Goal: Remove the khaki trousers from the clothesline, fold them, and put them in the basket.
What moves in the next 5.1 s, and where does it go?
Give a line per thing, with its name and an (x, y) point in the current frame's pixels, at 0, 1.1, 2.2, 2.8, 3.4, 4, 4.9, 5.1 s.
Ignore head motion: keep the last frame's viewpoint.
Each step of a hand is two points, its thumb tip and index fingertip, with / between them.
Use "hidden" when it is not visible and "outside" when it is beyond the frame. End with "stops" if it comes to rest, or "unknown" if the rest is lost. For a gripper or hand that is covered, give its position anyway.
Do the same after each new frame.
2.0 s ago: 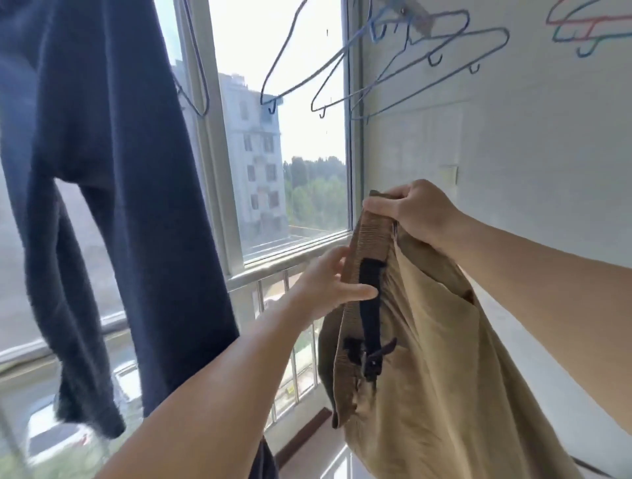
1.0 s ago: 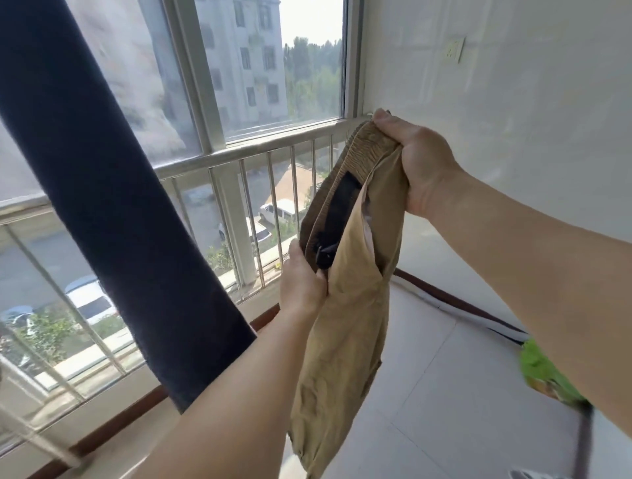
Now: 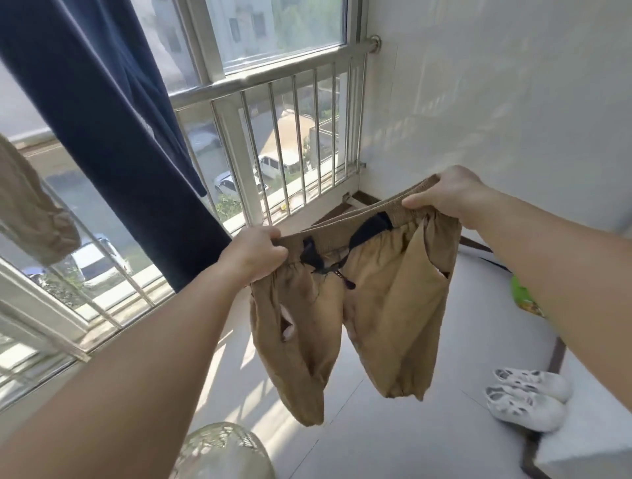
khaki trousers: (355, 291) (222, 474) outside outside outside outside outside outside
left hand: (279, 247)/(285, 249) (180, 320)/(202, 313) outside outside outside outside outside outside
right hand: (398, 204)/(415, 201) (225, 343)/(202, 312) outside outside outside outside outside outside

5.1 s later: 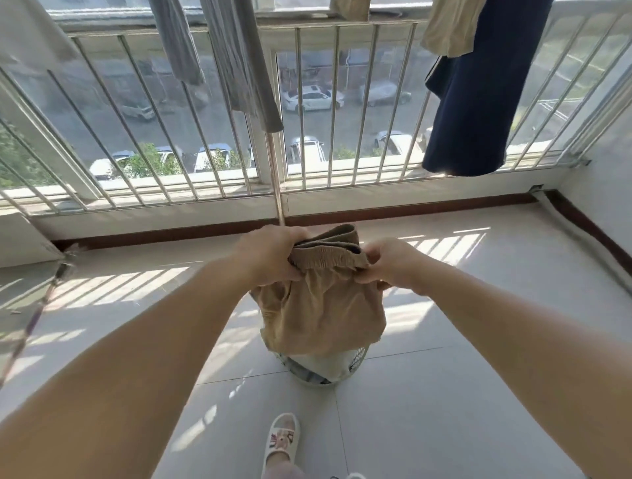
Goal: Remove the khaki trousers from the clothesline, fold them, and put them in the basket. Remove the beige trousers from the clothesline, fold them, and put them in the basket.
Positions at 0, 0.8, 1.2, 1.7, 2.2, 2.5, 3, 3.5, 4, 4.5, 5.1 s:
khaki trousers: (324, 301) (324, 269) (319, 275) (320, 271) (326, 279) (326, 295) (323, 312) (321, 319) (322, 332) (322, 337) (317, 297)
left hand: (304, 274)/(312, 246) (321, 240)/(326, 230) (320, 243)/(325, 240) (324, 233)/(327, 233) (319, 250)/(325, 250) (312, 284)/(321, 278) (303, 334)/(317, 329) (312, 337)/(318, 327) (309, 357)/(323, 330) (310, 361)/(323, 337) (319, 258)/(326, 259)
right hand: (355, 280)/(352, 274) (351, 251)/(351, 251) (338, 255)/(341, 257) (338, 244)/(339, 245) (336, 259)/(338, 257) (341, 287)/(336, 287) (337, 333)/(330, 334) (327, 328)/(324, 323) (329, 355)/(324, 328) (330, 362)/(325, 337) (331, 257)/(327, 263)

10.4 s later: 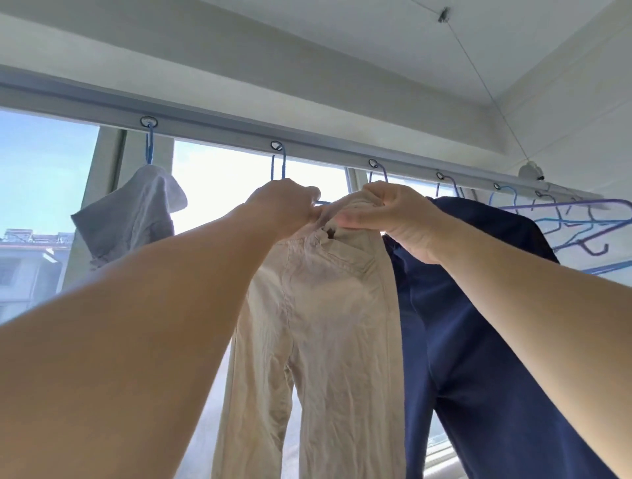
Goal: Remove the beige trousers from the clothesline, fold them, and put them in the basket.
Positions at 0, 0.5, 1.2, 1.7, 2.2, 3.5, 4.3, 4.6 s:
beige trousers: (316, 341) (325, 364) (334, 415) (302, 455) (305, 440) outside hidden hidden
blue wire hanger: (286, 178) (345, 196) (305, 206) stops
left hand: (323, 204)/(313, 189) (343, 184)/(320, 180) (331, 311)/(335, 272) (310, 290)/(298, 298) (246, 277)/(227, 237) outside unknown
right hand: (334, 228)/(345, 217) (341, 256)/(380, 262) (360, 282)/(342, 266) (337, 319)/(330, 283) (355, 290)/(344, 270) outside outside unknown

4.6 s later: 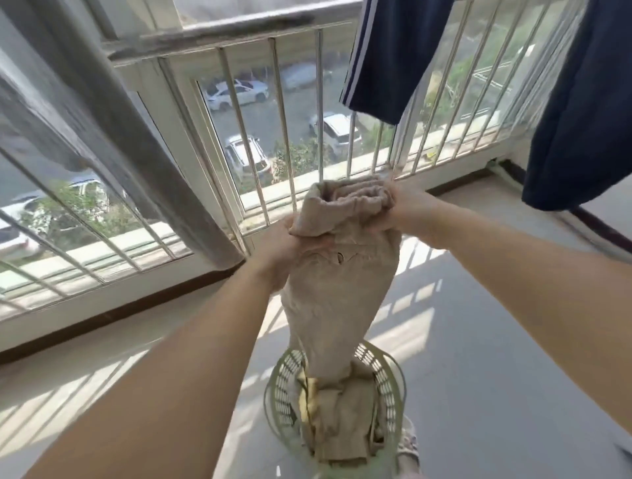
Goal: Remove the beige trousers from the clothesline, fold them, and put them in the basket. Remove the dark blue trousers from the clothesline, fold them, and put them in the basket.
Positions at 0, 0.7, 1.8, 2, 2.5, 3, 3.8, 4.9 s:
beige trousers: (339, 272) (342, 320) (336, 391) (340, 391) (350, 370) (350, 370) hidden hidden
dark blue striped trousers: (583, 109) (583, 109) (583, 109) (583, 109) (583, 109) (583, 109) (583, 109) outside
left hand: (333, 247)/(330, 224) (340, 315)/(334, 294) (327, 382)/(313, 357) (337, 379)/(327, 358) (359, 297)/(361, 300) (432, 157)/(429, 158) unknown
right hand: (362, 236)/(345, 203) (357, 303)/(357, 285) (351, 368)/(353, 350) (352, 370)/(351, 354) (362, 301)/(361, 304) (421, 165)/(415, 172) unknown

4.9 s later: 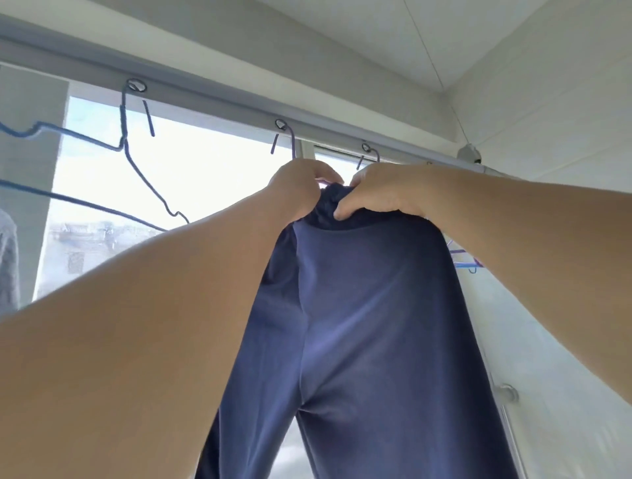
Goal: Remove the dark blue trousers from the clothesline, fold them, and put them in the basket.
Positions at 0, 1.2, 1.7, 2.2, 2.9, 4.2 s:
dark blue striped trousers: (355, 341) (385, 366) (376, 405) (336, 434) outside hidden
purple wire hanger: (292, 148) (367, 178) (407, 180) (355, 166) (211, 310) hidden
left hand: (303, 188)/(336, 182) (393, 187)/(363, 165) (407, 151)/(371, 149) (367, 185)/(361, 188) outside unknown
right hand: (335, 216)/(342, 206) (413, 223)/(480, 199) (387, 266)/(442, 266) (352, 279)/(355, 264) (331, 471)/(308, 456) unknown

